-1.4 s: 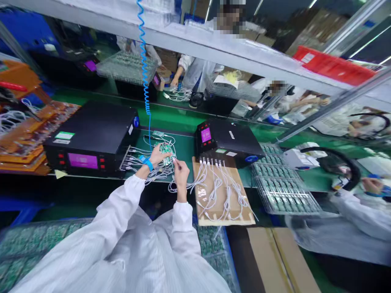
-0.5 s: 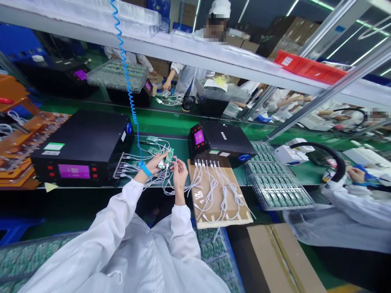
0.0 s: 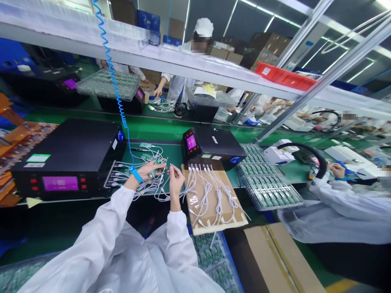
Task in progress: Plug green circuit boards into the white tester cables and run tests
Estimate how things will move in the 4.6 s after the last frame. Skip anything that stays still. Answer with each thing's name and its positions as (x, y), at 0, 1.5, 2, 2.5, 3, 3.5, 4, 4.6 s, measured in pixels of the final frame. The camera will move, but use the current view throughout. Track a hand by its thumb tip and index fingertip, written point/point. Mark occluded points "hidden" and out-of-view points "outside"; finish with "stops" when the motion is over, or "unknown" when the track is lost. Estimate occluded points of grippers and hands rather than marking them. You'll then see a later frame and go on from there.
left hand: (167, 166)/(165, 164) (167, 171)/(167, 167) (168, 159)/(166, 158) (166, 156)/(162, 158) (168, 166)/(167, 160) (170, 165)/(170, 167) stops
right hand: (171, 167)/(170, 165) (172, 167)/(171, 167) (165, 170)/(164, 172) (160, 180)/(161, 175) (175, 173)/(170, 169) (173, 167)/(172, 167) stops

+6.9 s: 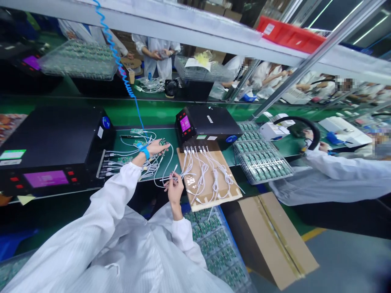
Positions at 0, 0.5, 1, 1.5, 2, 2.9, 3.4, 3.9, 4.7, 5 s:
bunch of green circuit boards: (163, 144) (162, 148) (165, 151) (164, 150) (162, 151) (166, 155) (169, 156) stops
left hand: (172, 146)/(167, 146) (169, 141)/(167, 144) (169, 147)/(168, 145) (171, 149)/(166, 141) (166, 147)/(165, 145) (169, 148)/(170, 149) (177, 155)/(176, 152) (179, 156)/(178, 154) stops
right hand: (170, 175)/(171, 173) (174, 173)/(173, 171) (172, 172)/(168, 173) (173, 171)/(170, 172) (171, 173)/(168, 173) (182, 162)/(181, 161) (179, 160)/(177, 160) stops

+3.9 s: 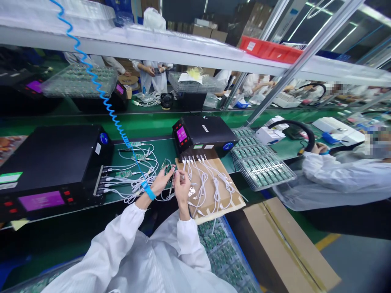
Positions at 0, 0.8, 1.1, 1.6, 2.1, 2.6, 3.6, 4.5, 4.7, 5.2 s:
bunch of green circuit boards: (169, 169) (169, 171) (169, 170) (164, 167) (156, 176) (168, 184) (176, 182) (178, 187) (179, 187) (187, 191)
white tester cable: hidden hidden hidden hidden hidden (195, 202) (198, 194) (197, 196) (197, 197) (199, 190)
left hand: (176, 168)/(176, 166) (179, 169)/(178, 168) (179, 167)/(177, 167) (170, 163)/(167, 166) (161, 172)/(161, 171) (174, 179)/(175, 179) (186, 180)/(182, 177) (188, 187)/(182, 180) (190, 188)/(183, 180) (194, 189)/(193, 187)

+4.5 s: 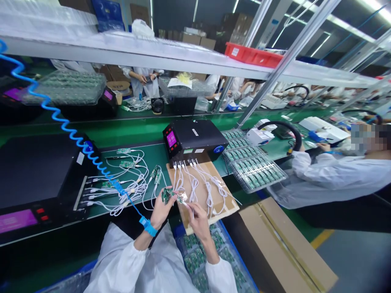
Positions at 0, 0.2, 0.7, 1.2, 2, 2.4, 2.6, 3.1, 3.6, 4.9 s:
bunch of green circuit boards: (167, 195) (168, 195) (176, 200) (176, 198) (178, 198) (178, 198) (178, 197) (174, 200) (165, 202) (162, 209)
green circuit board: hidden hidden hidden hidden hidden hidden hidden (184, 202) (188, 208) (188, 208)
white tester cable: (186, 204) (187, 205) (188, 199) (185, 198) (187, 198) (187, 197) (187, 196) (190, 206) (198, 192) (198, 192)
left hand: (177, 195)/(172, 187) (179, 196)/(173, 187) (183, 197)/(183, 195) (183, 198)/(184, 195) (186, 197)/(186, 195) (187, 197)/(187, 195) (186, 197)/(186, 194) (179, 196)/(181, 193) (173, 200)/(171, 196) (165, 201)/(167, 199)
right hand: (187, 207)/(183, 205) (189, 208)/(188, 204) (191, 194)/(187, 193) (188, 197)/(184, 198) (188, 198)/(187, 199) (188, 198)/(185, 201) (188, 200)/(185, 196) (188, 214)/(185, 214) (209, 223)/(200, 214) (206, 229)/(200, 228)

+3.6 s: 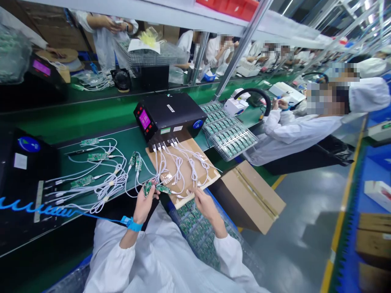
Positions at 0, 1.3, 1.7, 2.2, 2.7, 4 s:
bunch of green circuit boards: (148, 188) (146, 196) (160, 178) (164, 176) (163, 176) (159, 175)
left hand: (156, 184)/(154, 181) (147, 188)/(150, 184) (161, 169)/(160, 164) (165, 167)/(165, 163) (163, 168)/(163, 164) (163, 172)/(159, 167)
right hand: (195, 195)/(186, 189) (192, 201)/(187, 202) (186, 191)/(185, 188) (176, 189)/(174, 189) stops

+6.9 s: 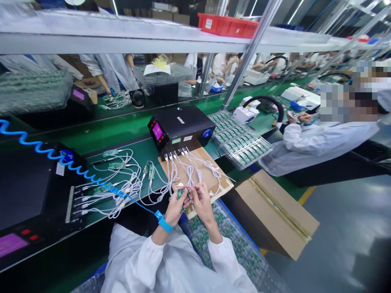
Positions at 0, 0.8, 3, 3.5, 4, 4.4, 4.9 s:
bunch of green circuit boards: (181, 193) (182, 194) (190, 190) (189, 183) (187, 183) (193, 182) (193, 183)
white tester cable: (216, 173) (216, 173) (216, 179) (210, 178) (207, 178) (211, 178) (211, 178)
left hand: (188, 189)/(189, 188) (192, 191)/(190, 192) (188, 181)/(190, 182) (194, 179)/(192, 179) (189, 178)/(189, 178) stops
right hand: (191, 188)/(188, 189) (192, 190)/(189, 192) (210, 201)/(210, 195) (206, 194)/(206, 188) (205, 189)/(202, 187) (204, 187)/(200, 184) (203, 186)/(199, 184)

